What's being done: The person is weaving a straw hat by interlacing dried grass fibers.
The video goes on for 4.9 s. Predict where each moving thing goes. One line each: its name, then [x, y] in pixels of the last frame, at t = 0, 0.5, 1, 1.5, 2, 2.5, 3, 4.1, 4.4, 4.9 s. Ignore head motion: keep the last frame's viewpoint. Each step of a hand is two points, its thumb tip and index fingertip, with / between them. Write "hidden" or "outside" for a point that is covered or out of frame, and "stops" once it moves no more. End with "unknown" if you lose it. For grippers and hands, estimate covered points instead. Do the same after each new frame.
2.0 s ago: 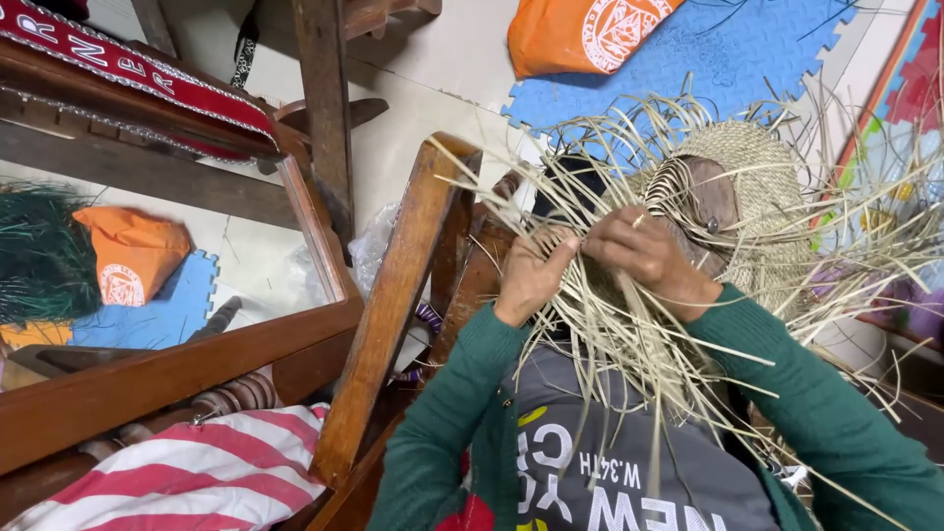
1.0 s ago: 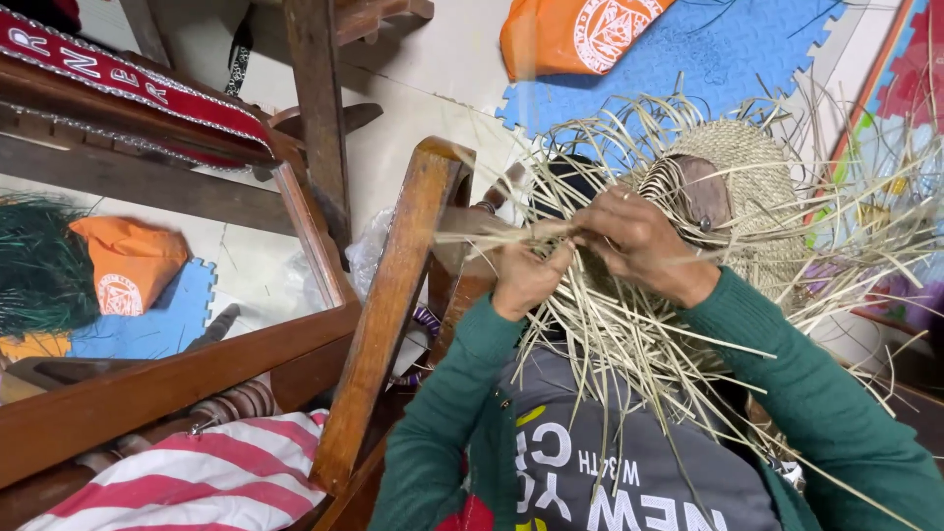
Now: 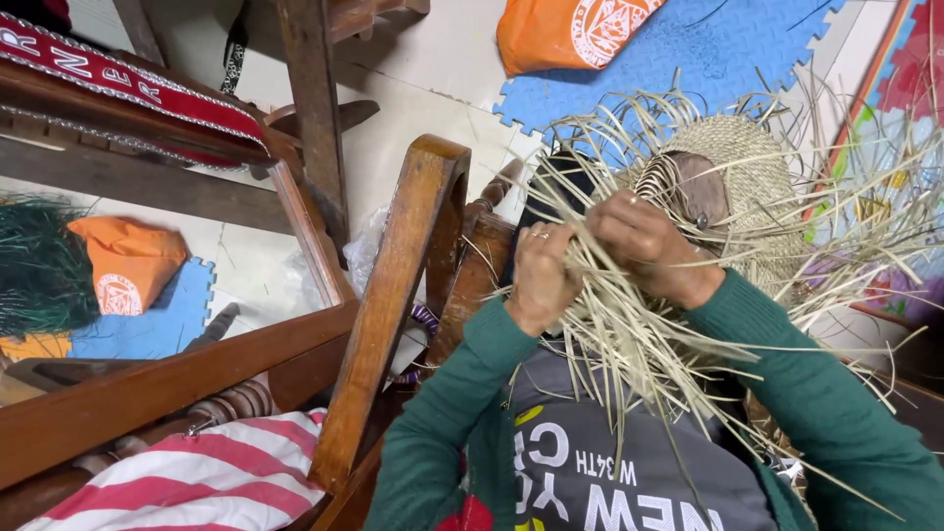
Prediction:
partly woven straw hat: [687, 227] [686, 226] [684, 228] [683, 231] [678, 234] [672, 236] [676, 232] [665, 242] stops
left hand: [572, 266]/[576, 238] [579, 230]/[577, 223] [586, 241]/[579, 236] [581, 214]/[576, 216] [584, 225]/[575, 225] [537, 235]/[538, 248] [542, 253]/[544, 259] [581, 248]/[536, 236] [586, 248]/[576, 246] [580, 245]/[518, 235]
right hand: [590, 229]/[582, 235] [586, 227]/[578, 216] [587, 245]/[586, 232] [563, 301]/[578, 264] [563, 316]/[569, 300] [565, 322]/[566, 302] [557, 326]/[562, 301] [761, 424]/[737, 410] [867, 522]/[855, 515] outside

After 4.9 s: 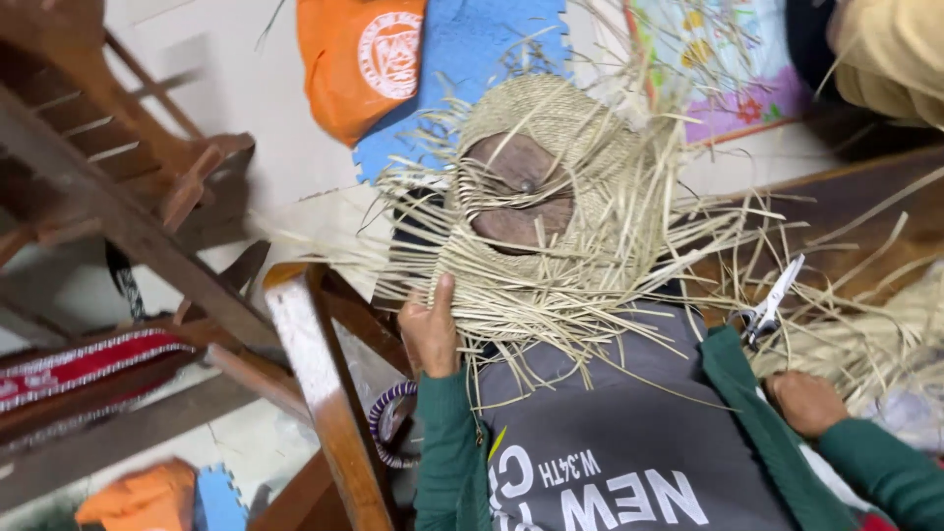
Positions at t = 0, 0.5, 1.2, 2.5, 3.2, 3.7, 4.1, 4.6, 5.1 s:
partly woven straw hat: [543, 207] [532, 203] [517, 210] stops
long dried grass strand: hidden hidden hidden [405, 265] [439, 291] [456, 234] [454, 216] [489, 204] [466, 221]
left hand: [446, 273]/[407, 290] [447, 281]/[442, 285] [420, 327]/[403, 320] [261, 429]/[262, 446] [445, 348]/[462, 355] [339, 454]/[361, 446] [425, 304]/[432, 280] [421, 391]/[448, 391] [424, 357]/[440, 353]
right hand: [769, 399]/[777, 403] [813, 371]/[812, 378] [801, 345]/[812, 342] [577, 86]/[580, 102] [445, 218]/[448, 218] outside [440, 174]/[441, 171] [537, 25]/[539, 14] [511, 76]/[502, 54]

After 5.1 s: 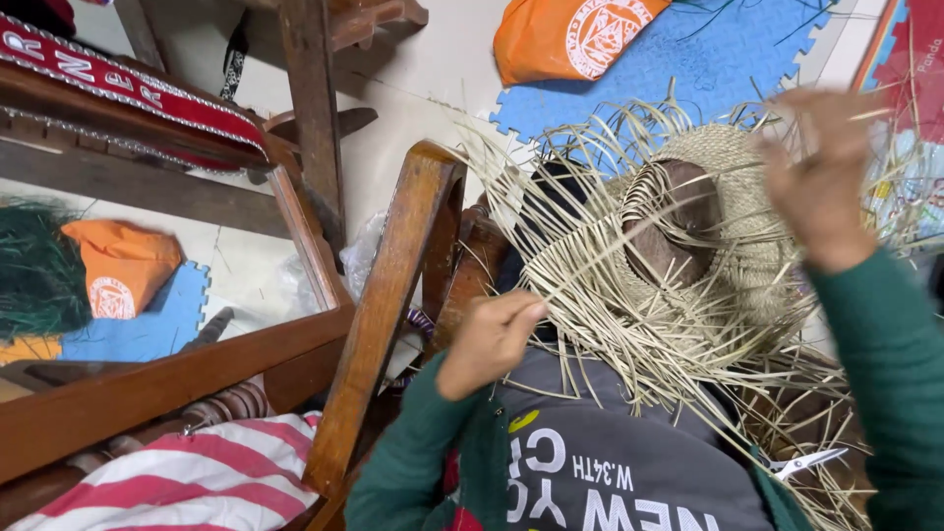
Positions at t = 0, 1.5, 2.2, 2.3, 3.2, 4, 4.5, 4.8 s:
long dried grass strand: [649, 221] [519, 261] [551, 247] [568, 233] hidden hidden hidden hidden
left hand: [538, 310]/[550, 316] [461, 291]/[462, 287] [538, 250]/[537, 256] [538, 247]/[539, 259] [552, 247]/[555, 263] [553, 243]/[552, 262] [548, 251]/[551, 263] [556, 242]/[562, 253]
right hand: [772, 124]/[791, 99] [572, 247]/[563, 248] [570, 243]/[567, 249] [601, 222]/[598, 231] [574, 239]/[590, 218] [579, 264]/[568, 203] [567, 244]/[553, 243] [571, 224]/[555, 219]

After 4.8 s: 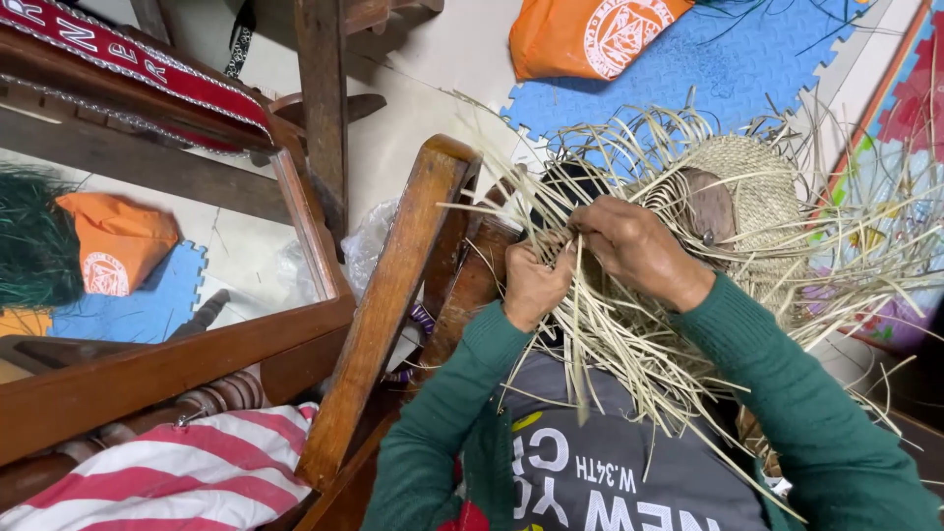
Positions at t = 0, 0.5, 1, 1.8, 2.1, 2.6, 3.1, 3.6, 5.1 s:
left hand: [567, 249]/[572, 260] [571, 254]/[572, 262] [561, 209]/[530, 234] [539, 271]/[539, 271] [538, 271]/[542, 273] [536, 275]/[543, 278] [540, 273]/[549, 273] [539, 271]/[547, 277] [557, 249]/[561, 262]
right hand: [584, 232]/[568, 226] [576, 243]/[568, 247] [583, 285]/[581, 282] [586, 258]/[546, 238] [578, 265]/[529, 264] [557, 272]/[544, 262] [541, 288]/[545, 281] [545, 279]/[548, 278] [562, 270]/[559, 268]

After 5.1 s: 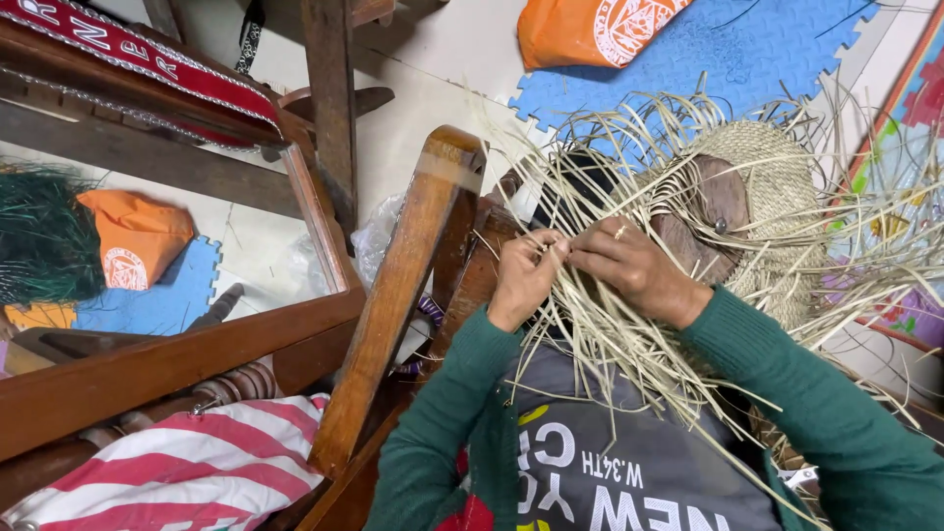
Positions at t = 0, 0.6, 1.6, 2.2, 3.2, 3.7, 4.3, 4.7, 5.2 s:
left hand: [566, 240]/[571, 253] [573, 248]/[575, 252] [579, 226]/[582, 246] [577, 237]/[583, 241] [594, 229]/[590, 238] [593, 233]/[580, 225] [587, 218]/[584, 227] [581, 212]/[581, 225] [585, 221]/[549, 244]
right hand: [571, 260]/[568, 258] [579, 249]/[579, 247] [594, 234]/[588, 229] [589, 238]/[586, 242] [605, 279]/[591, 285] [555, 183]/[542, 191] [621, 216]/[616, 214] [589, 282]/[616, 285] [673, 355]/[667, 362]

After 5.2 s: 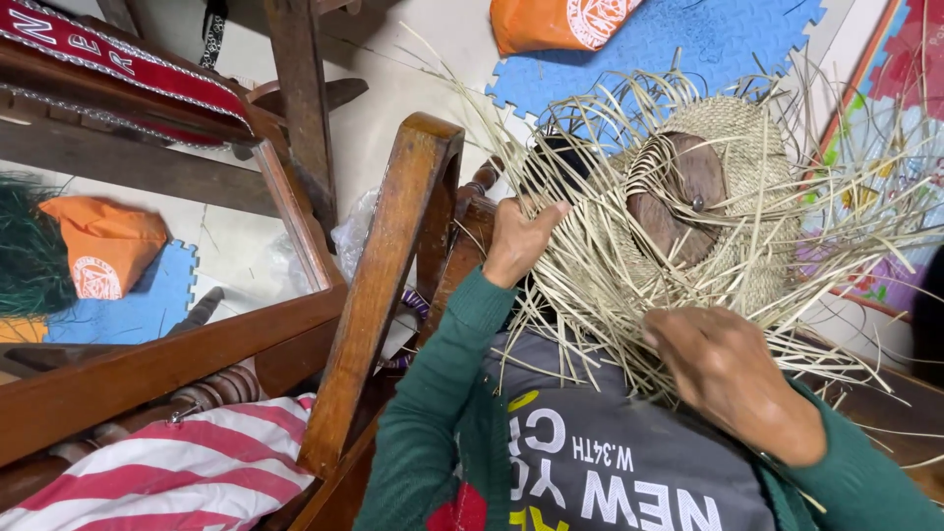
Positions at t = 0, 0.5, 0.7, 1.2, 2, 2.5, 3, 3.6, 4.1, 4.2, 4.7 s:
partly woven straw hat: [676, 211] [680, 210] [676, 215] [690, 214] [669, 217] [675, 211] [666, 215] [654, 223] [651, 225] [646, 224] [650, 215]
thin dried grass strand: hidden hidden hidden hidden [636, 300] [560, 270] [635, 197] [509, 252] [521, 240] [528, 235] [558, 201]
left hand: [565, 203]/[530, 228] [541, 236]/[495, 204] [595, 331]/[599, 323] [643, 332]/[657, 327] [573, 305]/[594, 295] [558, 282]/[561, 276] [490, 320]/[489, 334] [462, 276]/[465, 277] [504, 259]/[505, 250] [522, 245]/[515, 230] [527, 233]/[534, 241]
right hand: [657, 332]/[651, 339] [675, 384]/[668, 370] [661, 374]/[656, 372] [674, 331]/[672, 327] [675, 277]/[660, 278] [576, 276]/[576, 278] [792, 77]/[792, 74] [549, 236]/[549, 230] [545, 230]/[543, 229] [542, 230]/[541, 229] [591, 160]/[580, 167]

